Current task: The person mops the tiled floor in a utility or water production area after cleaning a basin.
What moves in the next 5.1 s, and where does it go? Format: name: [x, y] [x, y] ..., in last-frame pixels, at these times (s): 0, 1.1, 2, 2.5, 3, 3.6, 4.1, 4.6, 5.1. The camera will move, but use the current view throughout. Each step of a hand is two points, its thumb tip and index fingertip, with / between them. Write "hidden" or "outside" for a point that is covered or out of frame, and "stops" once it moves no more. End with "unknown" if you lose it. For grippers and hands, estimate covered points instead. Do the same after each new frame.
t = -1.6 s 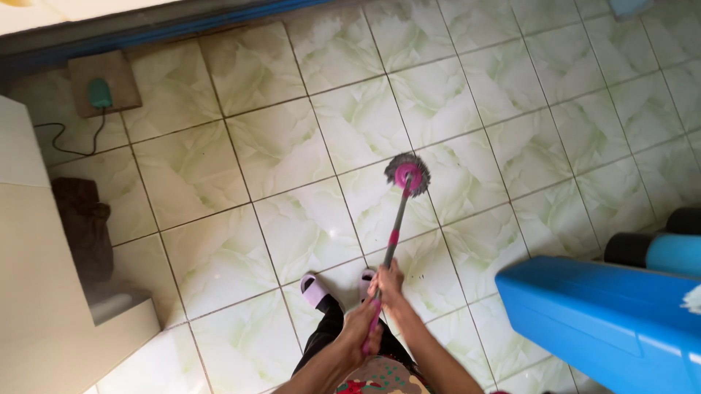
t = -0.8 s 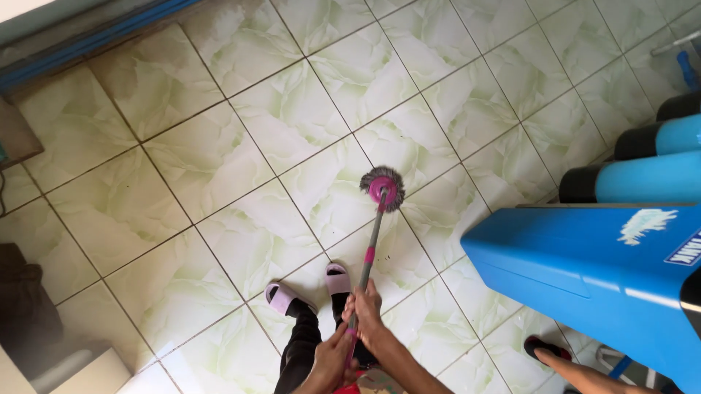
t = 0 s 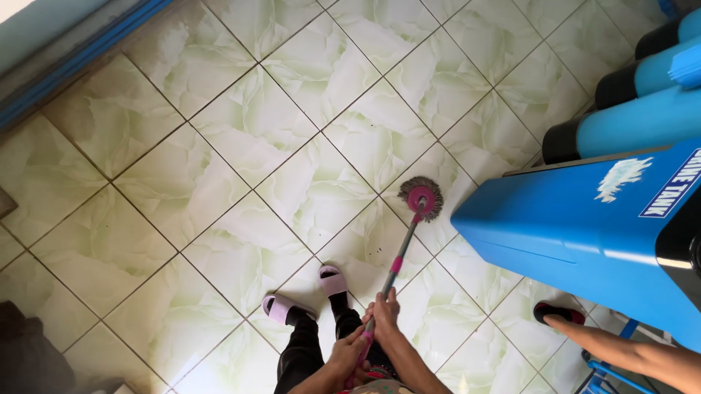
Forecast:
pink-handled spin mop: [398, 264] [334, 335] [319, 351] [357, 276] [369, 332] [359, 342] [283, 377] [325, 390] outside
left hand: [363, 336]/[363, 323] outside unknown
right hand: [378, 293]/[391, 286] [308, 375]/[328, 360] outside/[323, 374] [379, 334]/[374, 328] outside/[408, 392] outside/[413, 391] outside outside outside

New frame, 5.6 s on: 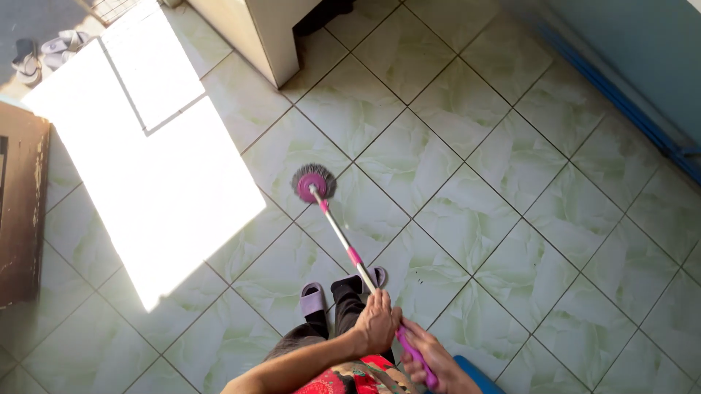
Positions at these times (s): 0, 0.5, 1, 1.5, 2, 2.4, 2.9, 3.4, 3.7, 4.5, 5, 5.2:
pink-handled spin mop: [354, 255] [304, 163] [322, 243] [291, 224] [224, 126] [179, 38] [236, 94] [204, 116] [179, 72] [179, 62] [185, 63] [159, 21]
left hand: [392, 327]/[390, 308] [330, 214]/[335, 198] [374, 308]/[370, 292] [348, 274]/[347, 263] [271, 166]/[272, 148] [210, 78]/[209, 73] [284, 140]/[289, 136] [252, 151]/[256, 146] [224, 111]/[226, 106] [235, 100]/[244, 101] [236, 99]/[242, 108] [210, 67]/[216, 76]
right hand: [406, 331]/[397, 320] [340, 210]/[336, 210] [385, 302]/[376, 292] [352, 274]/[347, 266] [275, 162]/[270, 160] [225, 67]/[220, 72] [295, 135]/[288, 137] [259, 145]/[252, 149] [229, 103]/[222, 107] [239, 94]/[233, 99] [242, 100]/[235, 107] [214, 62]/[208, 69]

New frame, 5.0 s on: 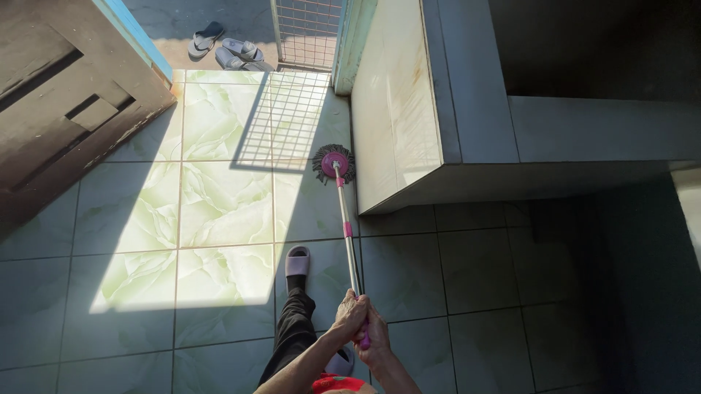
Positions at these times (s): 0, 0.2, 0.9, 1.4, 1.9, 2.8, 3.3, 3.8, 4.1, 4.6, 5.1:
pink-handled spin mop: [347, 229] [355, 183] [310, 103] [345, 161] [342, 127] [340, 113] [338, 138] [324, 125] [347, 176] [350, 151] [343, 121]
left hand: [364, 293]/[360, 297] [364, 248]/[361, 254] [331, 160]/[333, 167] [367, 215]/[371, 224] [362, 179]/[344, 172] [360, 161]/[342, 155] [352, 190]/[335, 181] [333, 187]/[319, 177] [352, 235]/[335, 218] [365, 200]/[348, 187] [370, 164]/[351, 154]
right hand: [369, 302]/[358, 302] [371, 249]/[361, 251] [334, 164]/[325, 164] [374, 222]/[361, 221] [365, 180]/[356, 181] [362, 162]/[354, 163] [355, 190]/[345, 187] [340, 181]/[332, 188] [342, 211]/[347, 212] [349, 182]/[354, 179] [349, 152]/[351, 150]

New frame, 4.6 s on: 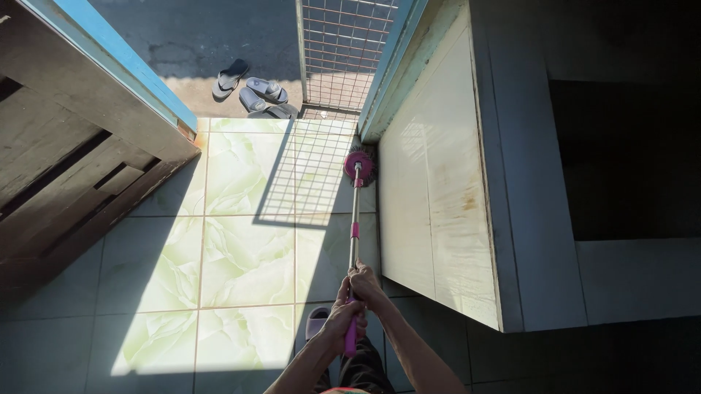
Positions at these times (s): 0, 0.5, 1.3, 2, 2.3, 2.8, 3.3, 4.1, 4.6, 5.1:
pink-handled spin mop: [355, 231] [352, 197] [315, 162] [277, 200] [273, 271] [230, 184] [229, 220] [241, 208] [245, 229] [226, 211]
left hand: [364, 300]/[348, 274] [374, 258]/[355, 238] [335, 221]/[325, 214] [303, 263]/[300, 255] [293, 354]/[291, 342] [258, 238]/[258, 240] [251, 283]/[251, 276] [262, 267]/[261, 262] [292, 277]/[297, 274] [273, 243]/[279, 242]
right hand: [352, 262]/[358, 255] [355, 228]/[359, 221] [329, 196]/[330, 192] [296, 234]/[297, 237] [290, 315]/[300, 299] [256, 225]/[259, 230] [256, 271]/[254, 267] [267, 257]/[271, 243] [291, 275]/[286, 254] [272, 242]/[267, 225]

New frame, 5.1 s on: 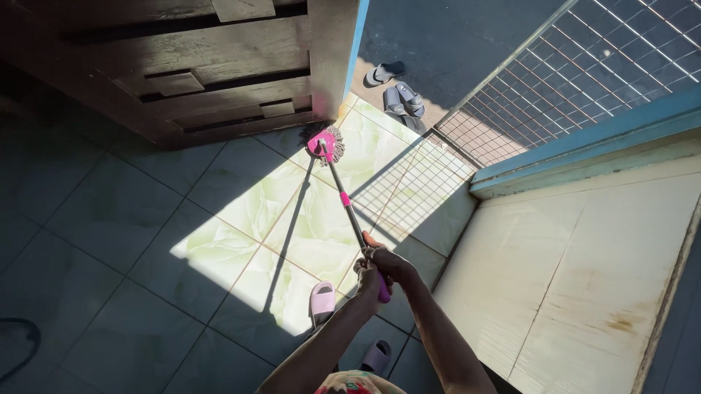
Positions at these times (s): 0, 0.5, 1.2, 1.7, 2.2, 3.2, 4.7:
pink-handled spin mop: [345, 200] [334, 266] [310, 267] [292, 185] [329, 312] [217, 213] [239, 325]
left hand: [372, 251]/[373, 252] [368, 312]/[358, 309] [356, 300]/[352, 302] [332, 225]/[333, 227] [404, 364]/[407, 373] [273, 248]/[270, 241] [309, 373]/[302, 352]
right hand: [366, 249]/[365, 231] [378, 359]/[373, 343] [355, 336]/[354, 323] [322, 238]/[318, 240] [397, 384]/[388, 377] [273, 262]/[268, 251] outside/[304, 377]

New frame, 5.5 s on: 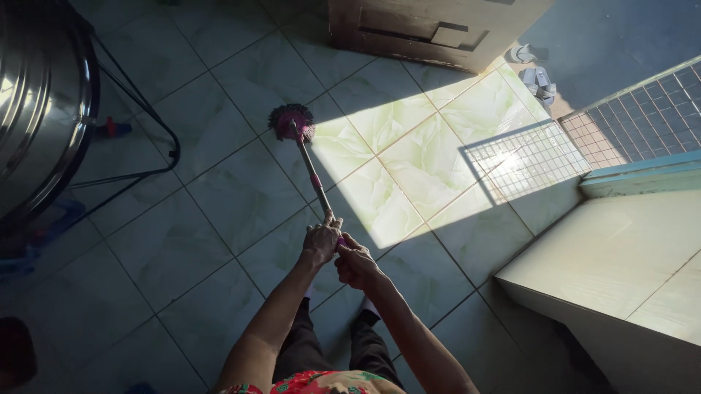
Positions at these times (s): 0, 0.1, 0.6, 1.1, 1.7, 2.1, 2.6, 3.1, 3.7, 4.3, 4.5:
pink-handled spin mop: [315, 181] [314, 183] [346, 250] [304, 228] [390, 259] [407, 242] [388, 271] [362, 312] [431, 271] [439, 285] [390, 335]
left hand: [337, 246]/[340, 219] [339, 252]/[342, 229] [385, 318]/[382, 293] [332, 307]/[339, 281] [358, 325]/[380, 300] [367, 282]/[365, 292] [360, 307]/[354, 314] [322, 365]/[327, 350] [395, 305]/[391, 293] [397, 316]/[398, 303] [338, 366]/[333, 372]
right hand: [341, 246]/[342, 234] [344, 256]/[345, 243] [395, 329]/[391, 311] [342, 314]/[340, 301] [360, 335]/[363, 326] [363, 291]/[363, 286] [355, 318]/[355, 309] [316, 381]/[320, 371] [391, 314]/[395, 305] [391, 325]/[393, 316] [325, 378]/[332, 369]

